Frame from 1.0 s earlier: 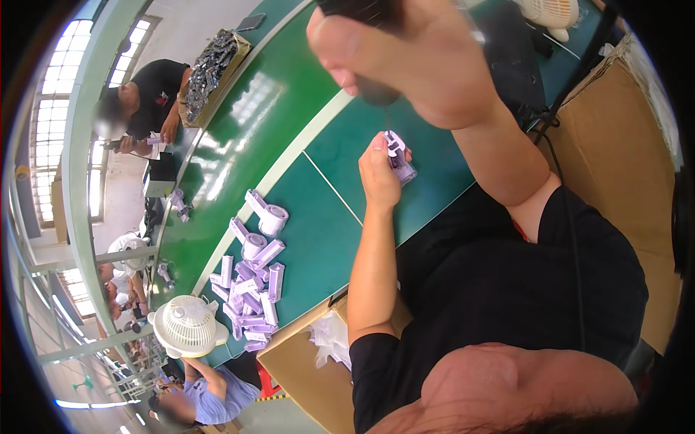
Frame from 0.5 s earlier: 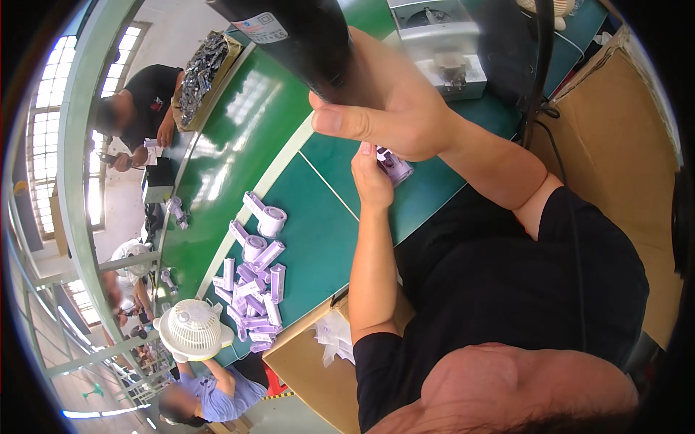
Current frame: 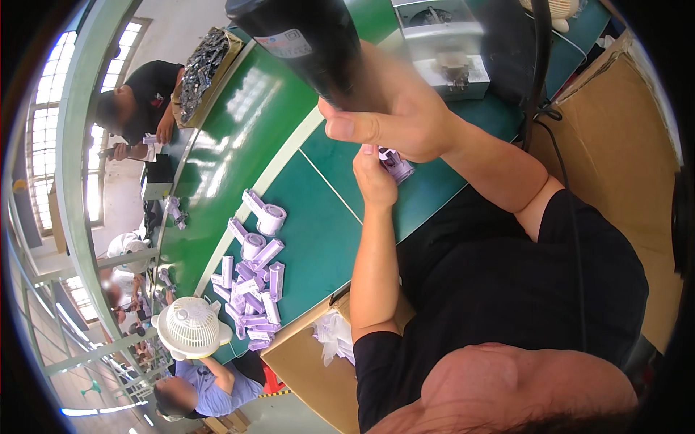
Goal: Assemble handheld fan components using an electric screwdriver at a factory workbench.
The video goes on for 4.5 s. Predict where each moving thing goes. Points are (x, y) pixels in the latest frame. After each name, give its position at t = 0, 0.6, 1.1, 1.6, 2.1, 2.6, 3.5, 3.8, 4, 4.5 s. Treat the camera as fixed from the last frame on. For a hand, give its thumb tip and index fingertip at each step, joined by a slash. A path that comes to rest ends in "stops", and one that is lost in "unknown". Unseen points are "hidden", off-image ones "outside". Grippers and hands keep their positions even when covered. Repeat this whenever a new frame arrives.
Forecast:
purple handheld fan body: (395, 165) (400, 154) (273, 114) (260, 110) (256, 121) stops
black electric screwdriver: (312, 49) (439, 20) (450, 33) (512, 36) stops
left hand: (362, 142)/(386, 134) (367, 131)/(397, 135) (228, 112)/(249, 111) (278, 109)/(256, 108) (315, 108)/(306, 104) (361, 120)/(356, 112) (376, 122)/(371, 117) (377, 119)/(372, 115) (377, 119)/(372, 115) (369, 122)/(367, 115)
right hand: (327, 127)/(310, 72) outside (418, 86)/(426, 32) (404, 175)/(399, 155) (388, 198)/(384, 193) (389, 197)/(386, 194) (394, 187)/(391, 183) (394, 183)/(391, 179) (395, 183)/(391, 179) (395, 189)/(393, 186)

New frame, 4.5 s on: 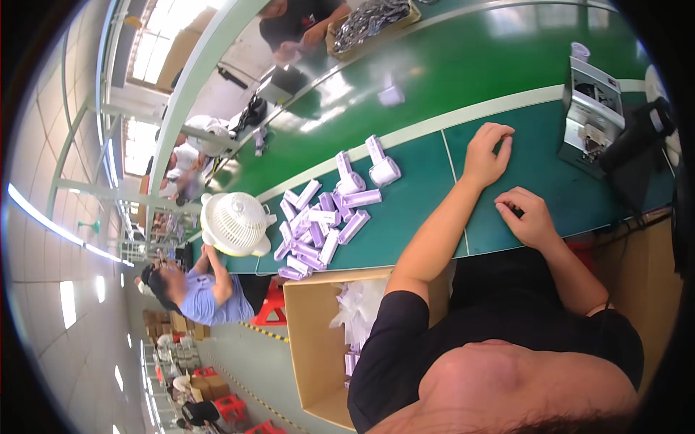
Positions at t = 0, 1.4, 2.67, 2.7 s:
left hand: (510, 141)/(511, 134) (512, 149)/(513, 144) (524, 153)/(527, 146) (531, 165)/(536, 157)

